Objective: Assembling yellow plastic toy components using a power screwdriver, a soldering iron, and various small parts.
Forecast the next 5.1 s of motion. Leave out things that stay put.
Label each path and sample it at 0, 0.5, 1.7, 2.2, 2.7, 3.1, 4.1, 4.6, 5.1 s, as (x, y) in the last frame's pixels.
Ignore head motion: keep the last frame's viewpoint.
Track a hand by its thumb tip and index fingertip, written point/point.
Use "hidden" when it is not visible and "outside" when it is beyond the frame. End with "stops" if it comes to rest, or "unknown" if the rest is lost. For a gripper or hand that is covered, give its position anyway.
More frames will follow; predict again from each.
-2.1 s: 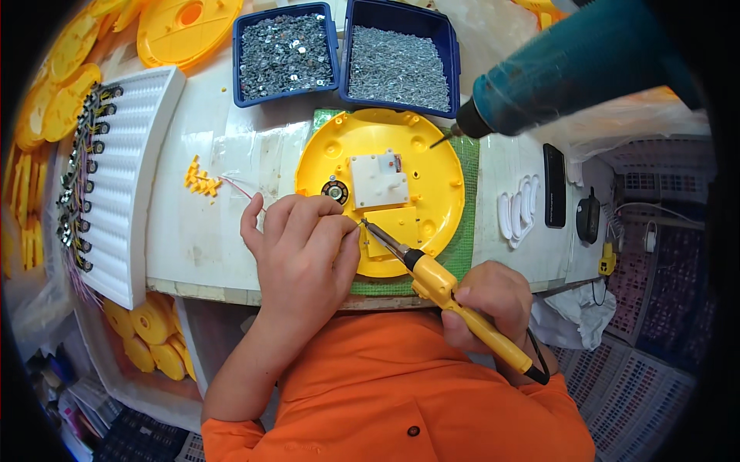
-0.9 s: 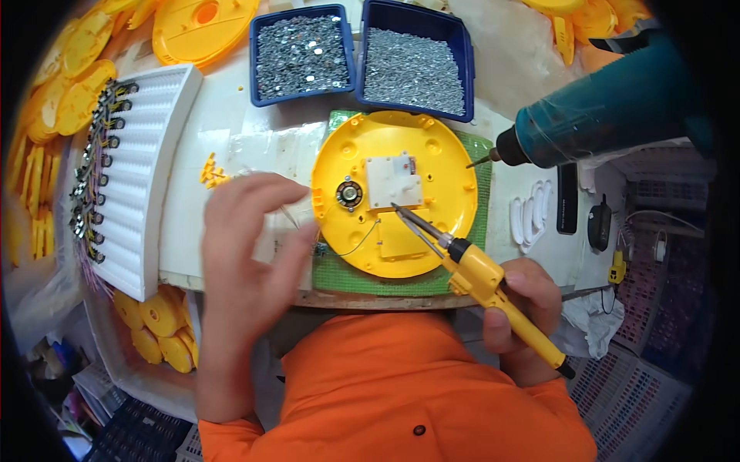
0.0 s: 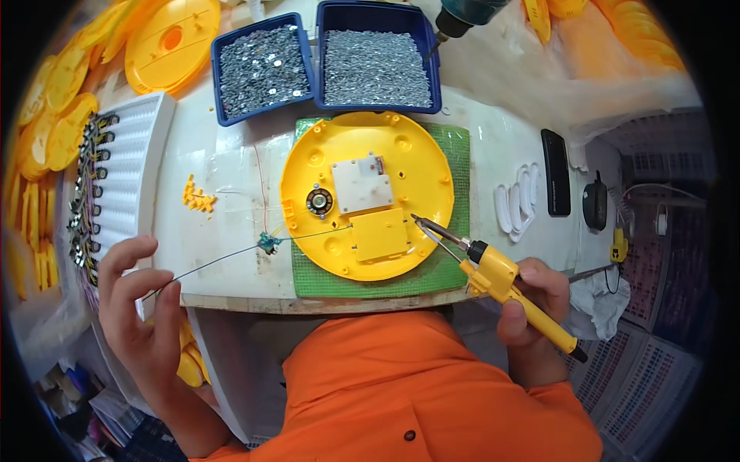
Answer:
yellow soldering iron: (499, 278) (496, 293) (481, 305) (478, 308) (494, 297) (487, 300) (483, 301) (474, 313) (485, 306)
small green circuit board with wires: (268, 243) (278, 252) stops
left hand: (181, 287)/(168, 285) (379, 257)/(380, 250) (386, 251)/(387, 247) (386, 251)/(386, 248) unknown
right hand: (500, 309)/(524, 273) (494, 317)/(521, 287) (479, 326)/(505, 306) (477, 328)/(500, 306) (490, 322)/(515, 296) (488, 323)/(511, 295) (485, 320)/(507, 301) (467, 330)/(489, 317) (485, 331)/(507, 302)

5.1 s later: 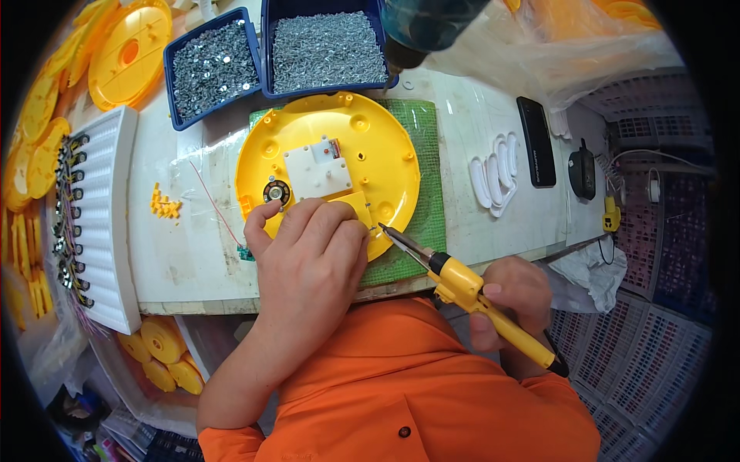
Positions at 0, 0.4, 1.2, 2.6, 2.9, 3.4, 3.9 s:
yellow soldering iron: (466, 290) (499, 234) (443, 150) (471, 180) (473, 193) (494, 206) (475, 216)
round yellow toy base with white gearbox: (328, 179) (328, 179) (329, 183) (354, 213) stops
left hand: (356, 240)/(354, 238) (354, 241)/(354, 238) (230, 247)/(235, 213) (373, 243)/(380, 230) (349, 225)/(346, 220) (332, 213)/(325, 199) (333, 211)/(324, 199)
right hand: (469, 317)/(489, 285) (505, 285)/(530, 225) (414, 190)/(426, 134) (416, 238)/(452, 191) (462, 253)/(468, 196) (528, 219)/(516, 192) (504, 235)/(492, 211)

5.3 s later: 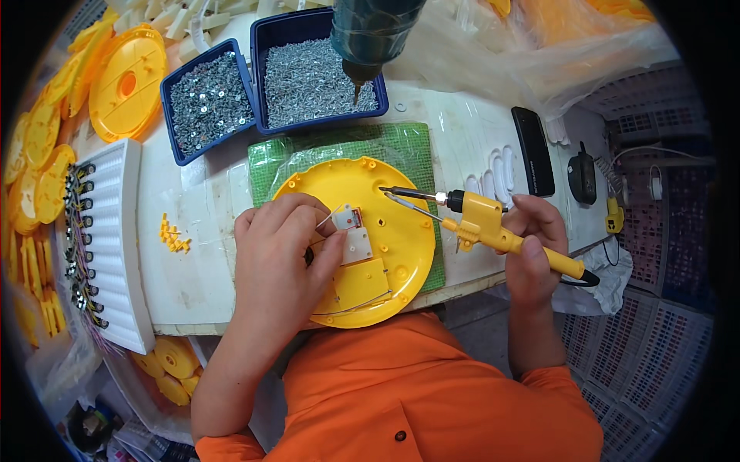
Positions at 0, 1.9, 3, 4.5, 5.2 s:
yellow soldering iron: (488, 226) (462, 249) (470, 242) (456, 254) (474, 233)
left hand: (333, 238)/(324, 227) (332, 223)/(327, 221) stops
right hand: (524, 243)/(510, 199) (483, 276)/(478, 253) (494, 269)/(490, 224) (478, 279)/(478, 249) (519, 263)/(491, 209)

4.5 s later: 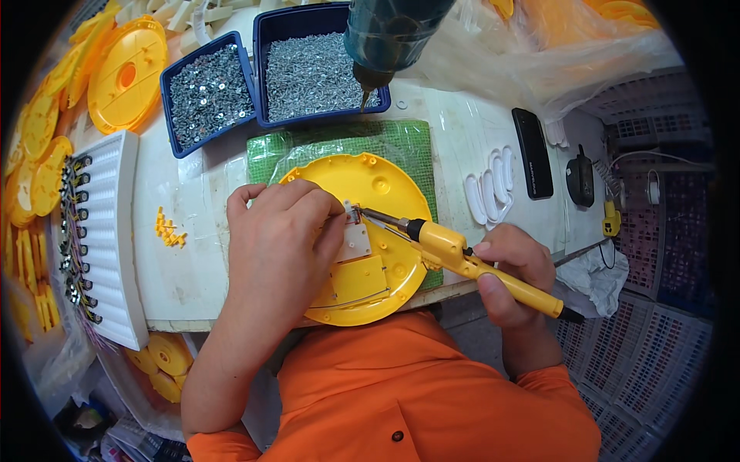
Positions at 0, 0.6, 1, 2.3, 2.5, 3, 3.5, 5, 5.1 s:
yellow soldering iron: (457, 253) (475, 232) (469, 241) (458, 247) (464, 245) (465, 243) (476, 230) (618, 254) (611, 250)
left hand: (335, 217)/(327, 218) (334, 218)/(326, 218) (334, 217)/(327, 218) (336, 217)/(328, 218) (335, 217)/(327, 218) (333, 220)/(328, 217) (334, 220)/(328, 218) (314, 216)/(306, 218) unknown
right hand: (478, 278)/(479, 248) (520, 263)/(492, 209) (510, 267)/(487, 219) (491, 276)/(480, 238) (495, 276)/(487, 227) (499, 273)/(489, 225) (520, 237)/(490, 205) (621, 272)/(625, 259) (616, 264)/(620, 251)

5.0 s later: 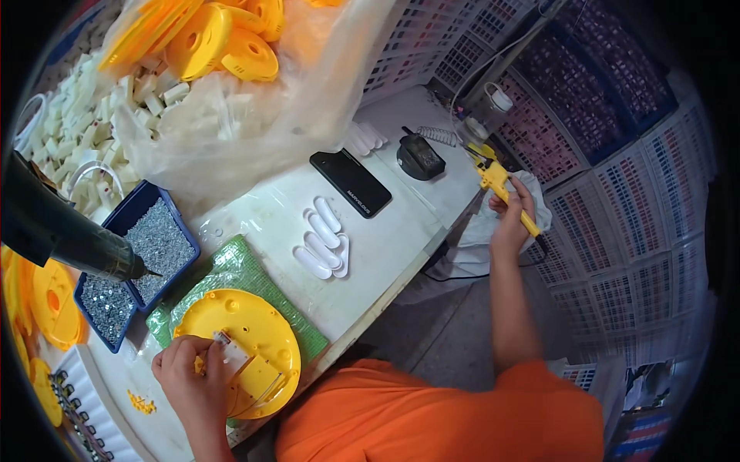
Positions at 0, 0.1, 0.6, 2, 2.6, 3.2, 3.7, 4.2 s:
yellow soldering iron: (499, 182) (490, 186) (501, 183) (477, 186) (406, 278) (385, 309) (383, 306) (384, 304)
right hand: (514, 194)/(511, 179) (503, 193)/(500, 178) (525, 195)/(510, 183) (507, 192)/(487, 180) (452, 300)/(432, 257) (431, 331)/(409, 289) stops

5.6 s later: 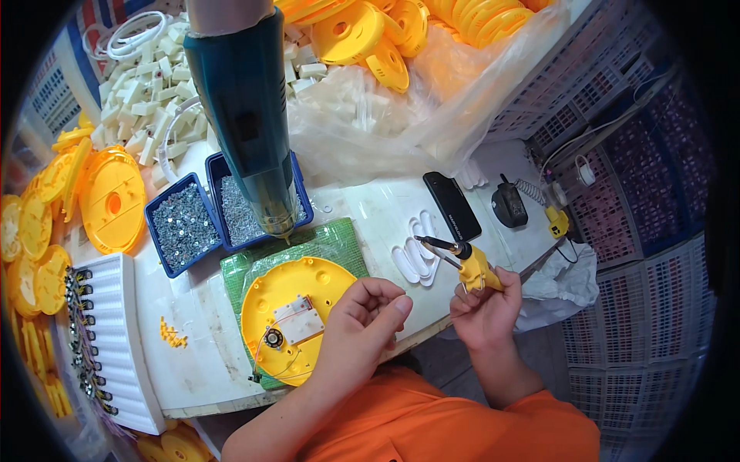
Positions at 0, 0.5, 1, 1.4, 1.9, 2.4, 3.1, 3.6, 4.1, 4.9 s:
yellow soldering iron: (474, 269) (472, 268) (468, 302) (465, 306) (465, 305) (468, 307) (567, 226) (548, 225) stops
small green circuit board with wires: (256, 377) (256, 377) (256, 377) (256, 377) (256, 377) (256, 377) (256, 377) (256, 377) (255, 369) (254, 357)
left hand: (404, 299)/(399, 297) (408, 300)/(403, 297) (380, 285)/(383, 284) (379, 285)/(383, 297) (376, 285)/(382, 291) (384, 292)/(384, 293) (250, 376)/(226, 398) (190, 357)/(182, 372) (174, 352)/(172, 354) (200, 342)/(197, 331)
right hand: (499, 264)/(483, 269) (498, 267)/(480, 265) (505, 324)/(488, 288) (497, 329)/(485, 293) (502, 325)/(484, 289) (506, 325)/(490, 289) (574, 235)/(568, 227) (504, 251)/(497, 244) (284, 386)/(259, 377) (279, 360)/(258, 347)

